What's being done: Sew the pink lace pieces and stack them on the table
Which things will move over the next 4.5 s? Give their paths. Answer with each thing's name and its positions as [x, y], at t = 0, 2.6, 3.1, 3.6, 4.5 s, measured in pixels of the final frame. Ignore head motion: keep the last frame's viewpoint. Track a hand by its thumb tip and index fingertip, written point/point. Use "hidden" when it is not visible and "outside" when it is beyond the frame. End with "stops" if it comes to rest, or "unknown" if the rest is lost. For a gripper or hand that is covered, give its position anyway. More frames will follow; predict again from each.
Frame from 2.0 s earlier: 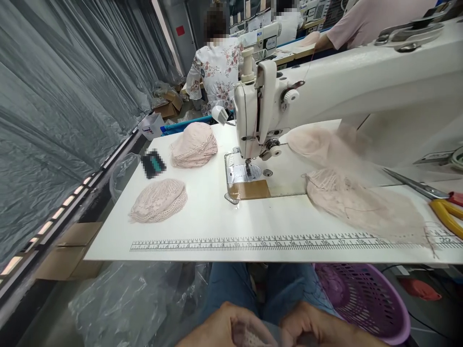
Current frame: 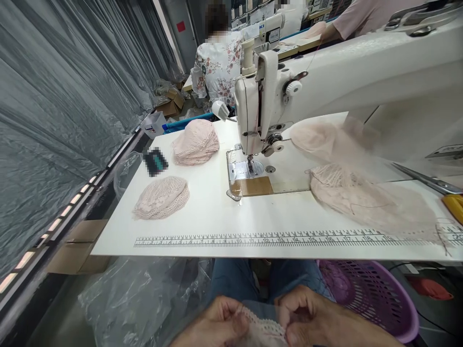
pink lace piece with sheer mesh: [260, 330] [281, 325] [279, 335] [290, 344] [273, 346]
left hand: [248, 320]/[257, 331] [280, 325]/[277, 327] [296, 342]/[289, 341] outside outside

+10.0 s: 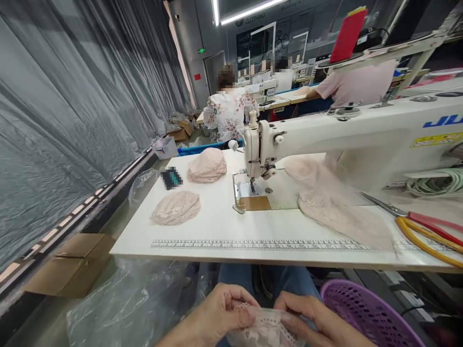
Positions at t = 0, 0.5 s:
pink lace piece with sheer mesh: [264, 330] [281, 336]
left hand: [258, 316]/[258, 315] [269, 323]/[270, 328]

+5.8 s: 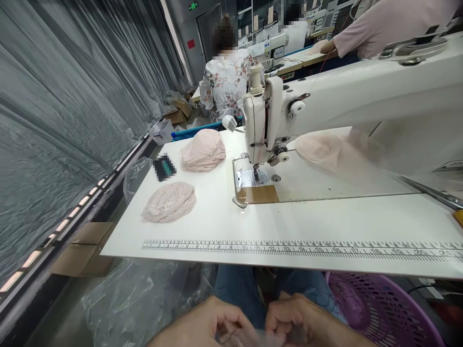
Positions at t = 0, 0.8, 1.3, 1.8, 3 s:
pink lace piece with sheer mesh: [257, 340] [261, 337] [259, 334] [260, 340] outside
left hand: outside/[261, 345] outside/[255, 346] outside/[255, 324] outside outside
right hand: outside [274, 345]/outside unknown

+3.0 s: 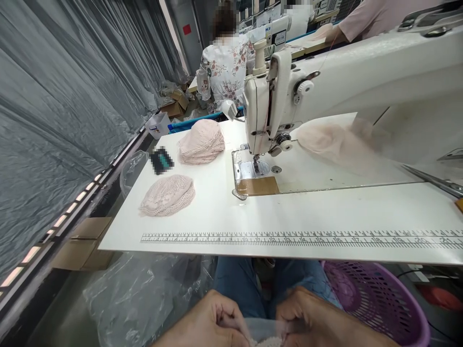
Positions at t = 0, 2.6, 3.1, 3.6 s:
pink lace piece with sheer mesh: [265, 337] [200, 146] [198, 142] [198, 142]
left hand: outside/[253, 346] [203, 139]/[199, 130] [188, 171]/[188, 164] [181, 198]/[185, 199]
right hand: outside [195, 133]/[197, 126] [195, 167]/[196, 168] [189, 191]/[192, 198]

